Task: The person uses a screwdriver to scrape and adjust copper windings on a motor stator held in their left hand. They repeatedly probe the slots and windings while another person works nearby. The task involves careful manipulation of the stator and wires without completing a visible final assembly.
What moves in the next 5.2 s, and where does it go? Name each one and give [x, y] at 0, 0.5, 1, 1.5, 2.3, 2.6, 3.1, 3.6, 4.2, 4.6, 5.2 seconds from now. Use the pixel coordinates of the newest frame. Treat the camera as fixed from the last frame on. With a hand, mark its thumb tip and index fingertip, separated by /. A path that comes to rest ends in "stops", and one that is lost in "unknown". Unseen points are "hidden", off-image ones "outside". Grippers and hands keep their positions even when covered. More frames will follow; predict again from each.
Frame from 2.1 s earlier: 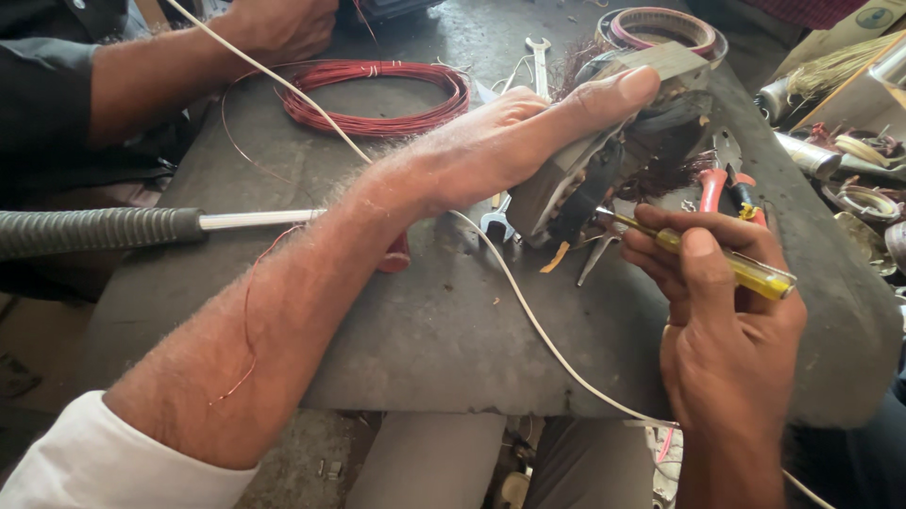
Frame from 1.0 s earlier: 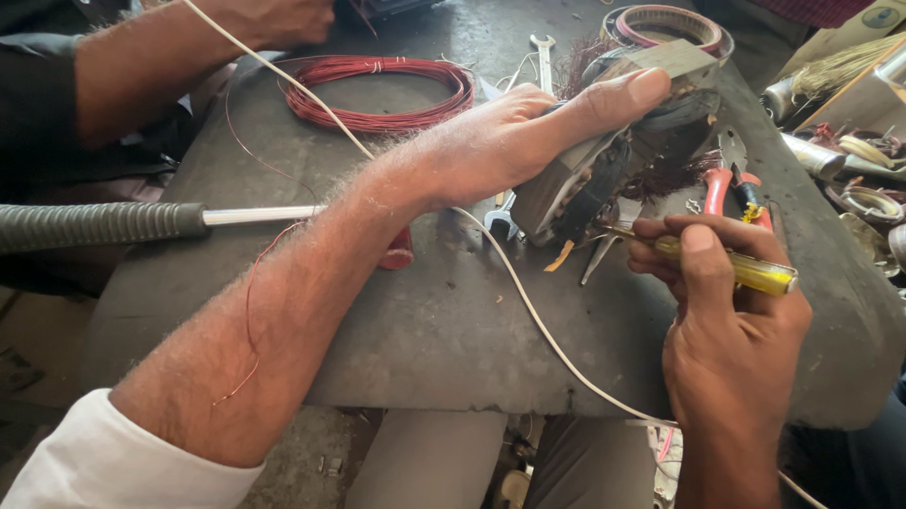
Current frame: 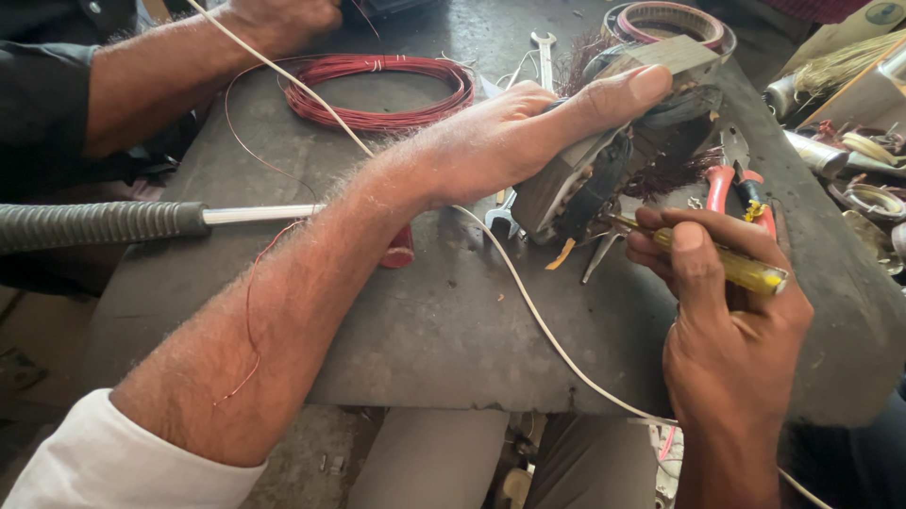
left hand: [646, 91]/[622, 148] [647, 86]/[623, 158] [644, 82]/[647, 134] [599, 29]/[611, 10] [589, 71]/[612, 16] [586, 76]/[611, 25] [557, 68]/[523, 140] [546, 114]/[541, 96] outside/[567, 31] [633, 104]/[555, 186] [632, 108]/[580, 177]
right hand: [695, 228]/[679, 217] [698, 233]/[679, 214] [684, 235]/[660, 216] [699, 232]/[675, 218] [700, 232]/[677, 220] [702, 234]/[679, 218] [704, 235]/[678, 221] [694, 237]/[669, 222] [706, 237]/[682, 223] [717, 234]/[692, 219] [705, 234]/[673, 223]

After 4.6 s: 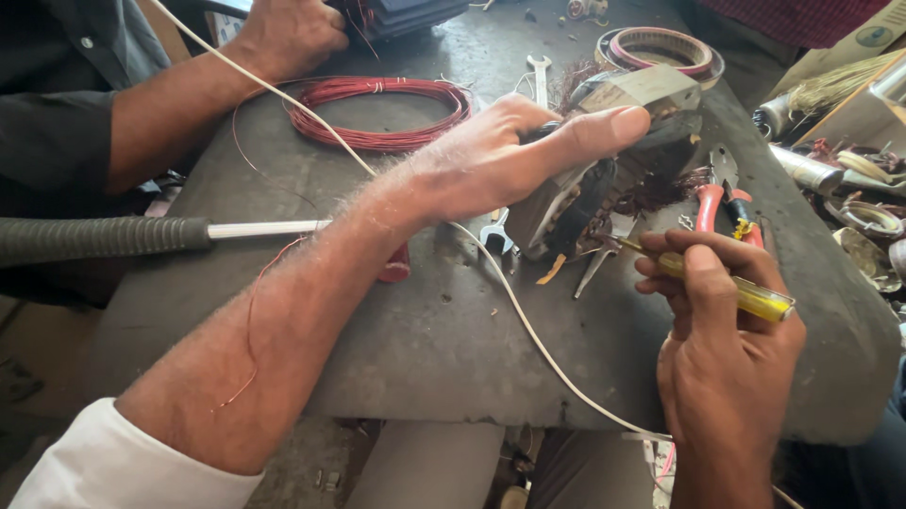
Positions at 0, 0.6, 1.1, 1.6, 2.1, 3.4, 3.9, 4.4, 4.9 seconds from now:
yellow-handled screwdriver: [708, 277] [698, 275] [703, 291] [724, 290] [720, 285] [703, 285] [694, 280] [735, 297] [699, 293]
grey motor stator with copper windings: [604, 164] [613, 170] [604, 183] [612, 177] [609, 175] [603, 169] stops
left hand: [622, 131]/[551, 205] [621, 134]/[576, 196] [629, 137]/[611, 179] [640, 128]/[621, 173] [637, 128]/[598, 199] [622, 131]/[584, 201] [631, 123]/[606, 180] [607, 134]/[593, 180] [606, 132]/[537, 213]
right hand: [707, 251]/[683, 237] [696, 251]/[665, 240] [703, 263]/[667, 252] [733, 257]/[702, 246] [727, 255]/[702, 244] [702, 253]/[679, 238] [674, 258]/[666, 231] [706, 258]/[709, 231] [682, 263]/[689, 226]

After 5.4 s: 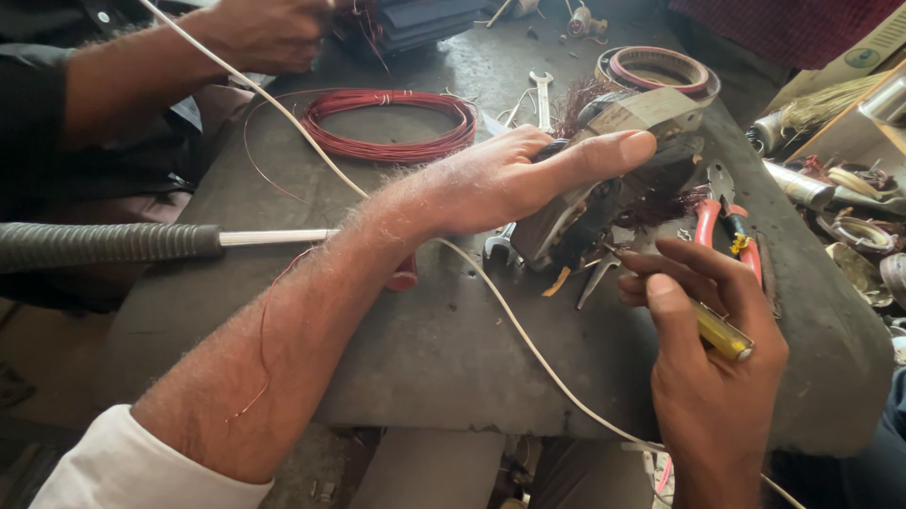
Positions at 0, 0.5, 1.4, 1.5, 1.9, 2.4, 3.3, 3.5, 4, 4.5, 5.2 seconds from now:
yellow-handled screwdriver: [688, 308] [669, 302] [674, 296] [676, 295] [714, 313] [695, 303] [702, 322] [689, 314] [685, 309] [671, 307] [674, 311]
left hand: [631, 152]/[551, 224] [632, 143]/[568, 227] [623, 148]/[598, 200] [625, 147]/[609, 191] [624, 150]/[614, 168] [630, 151]/[621, 160] [633, 150]/[607, 170] [630, 154]/[622, 176] [625, 155]/[607, 188] [640, 148]/[591, 222] [627, 150]/[612, 179]
right hand: [665, 280]/[666, 246] [641, 285]/[644, 251] [649, 288]/[653, 256] [647, 289]/[648, 260] [694, 281]/[687, 255] [676, 278]/[666, 256] [678, 284]/[667, 264] [667, 282]/[662, 258] [658, 282]/[654, 258] [639, 294]/[642, 262] [649, 290]/[652, 254]

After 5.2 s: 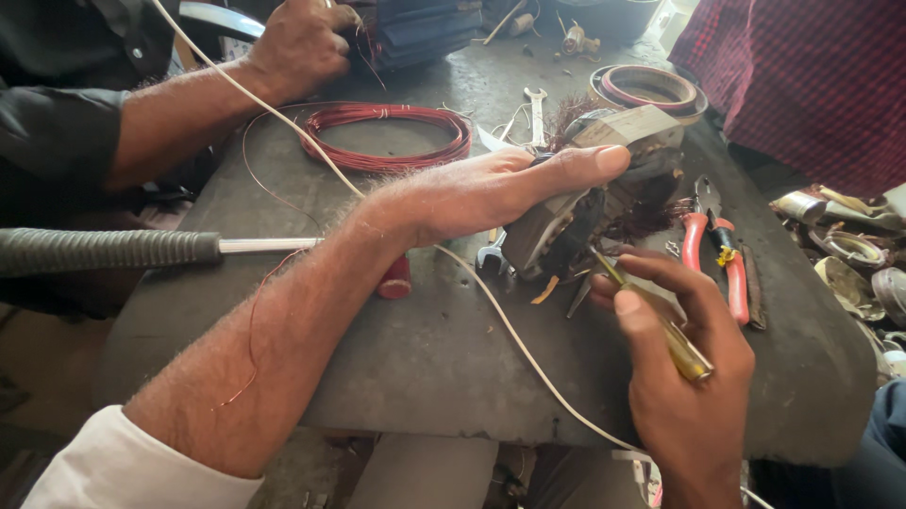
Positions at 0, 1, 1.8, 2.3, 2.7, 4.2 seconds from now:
yellow-handled screwdriver: [653, 315] [645, 301] [646, 286] [632, 283] [629, 288] [607, 300]
grey motor stator with copper windings: [595, 194] [603, 217] [594, 198] [584, 191] [587, 193] [539, 226]
left hand: [601, 164]/[595, 190] [607, 180]/[558, 242] [566, 181]/[568, 203] [502, 201]/[551, 163] [523, 211]/[554, 179] [486, 216]/[510, 185]
right hand: [629, 295]/[631, 261] [620, 276]/[611, 262] [622, 273]/[622, 249] [608, 268]/[607, 246] [601, 267]/[601, 248] [600, 280]/[598, 264]

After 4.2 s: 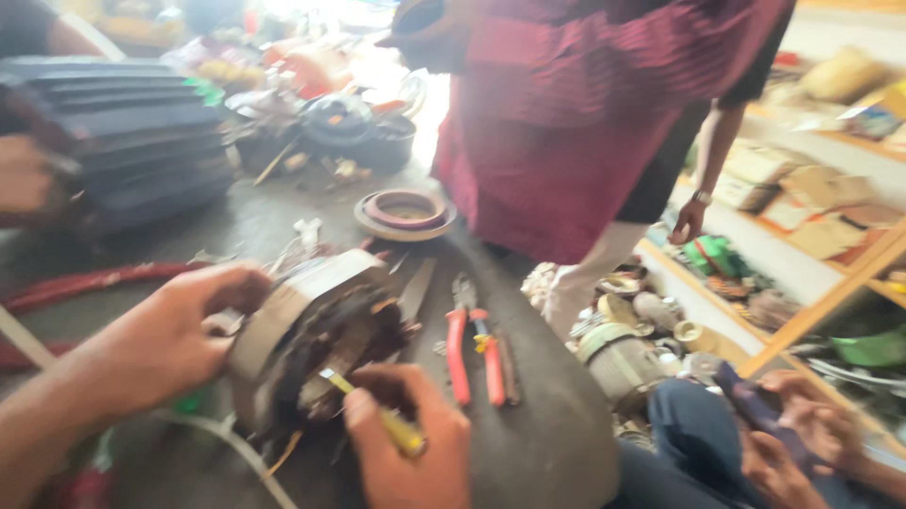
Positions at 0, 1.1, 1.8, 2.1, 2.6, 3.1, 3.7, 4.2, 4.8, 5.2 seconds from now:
yellow-handled screwdriver: [375, 413] [414, 397] [448, 408] [431, 404] [444, 404] [436, 405] [432, 396] [436, 393] [433, 390] [429, 391]
grey motor stator with copper windings: [320, 345] [362, 314] [353, 316] [337, 326] [335, 321] [343, 319] [354, 316] [339, 321] stops
left hand: [256, 350]/[283, 311] [303, 312]/[309, 254] [291, 236]/[324, 288] [299, 268]/[357, 314] [314, 282]/[363, 341] [310, 293]/[374, 307] [329, 288]/[365, 326] [300, 303]/[366, 297] [295, 308]/[368, 283] [298, 313]/[369, 292]
right hand: [362, 396]/[365, 377] [390, 382]/[403, 353] [415, 375]/[421, 364] [401, 382]/[404, 375] [413, 377]/[421, 359] [398, 379]/[412, 358] [396, 379]/[400, 370] [402, 376]/[407, 366] [398, 373]/[405, 363] [392, 375]/[399, 364]

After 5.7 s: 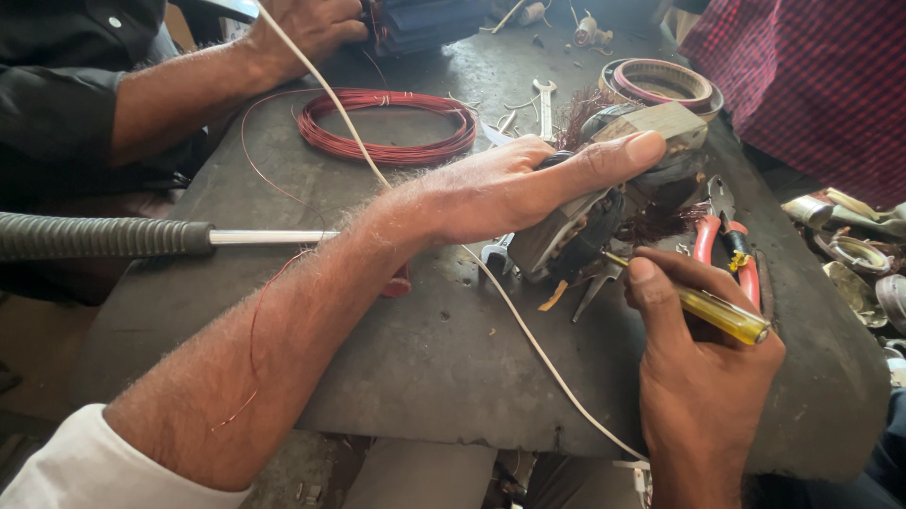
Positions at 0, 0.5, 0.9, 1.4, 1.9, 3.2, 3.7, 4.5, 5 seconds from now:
yellow-handled screwdriver: [688, 297] [697, 298] [707, 306] [659, 316] [689, 330] [702, 301] [702, 298] [689, 312] [682, 330]
grey motor stator with copper windings: [610, 195] [609, 196] [617, 199] [629, 228] [632, 244] [607, 192] [603, 189] [573, 206] [596, 225]
left hand: [632, 160]/[629, 176] [633, 157]/[628, 189] [622, 154]/[636, 151] [668, 172]/[640, 189] [656, 196]/[666, 196] [554, 219]/[581, 204] [556, 199]/[556, 195] [519, 220]/[549, 100] [535, 220]/[623, 111]
right hand: [639, 265]/[643, 252] [659, 268]/[660, 256] [674, 275]/[671, 266] [644, 305]/[640, 300] [665, 296]/[661, 296] [670, 270]/[662, 265] [667, 269]/[661, 263] [655, 290]/[645, 287] [646, 299]/[642, 288]

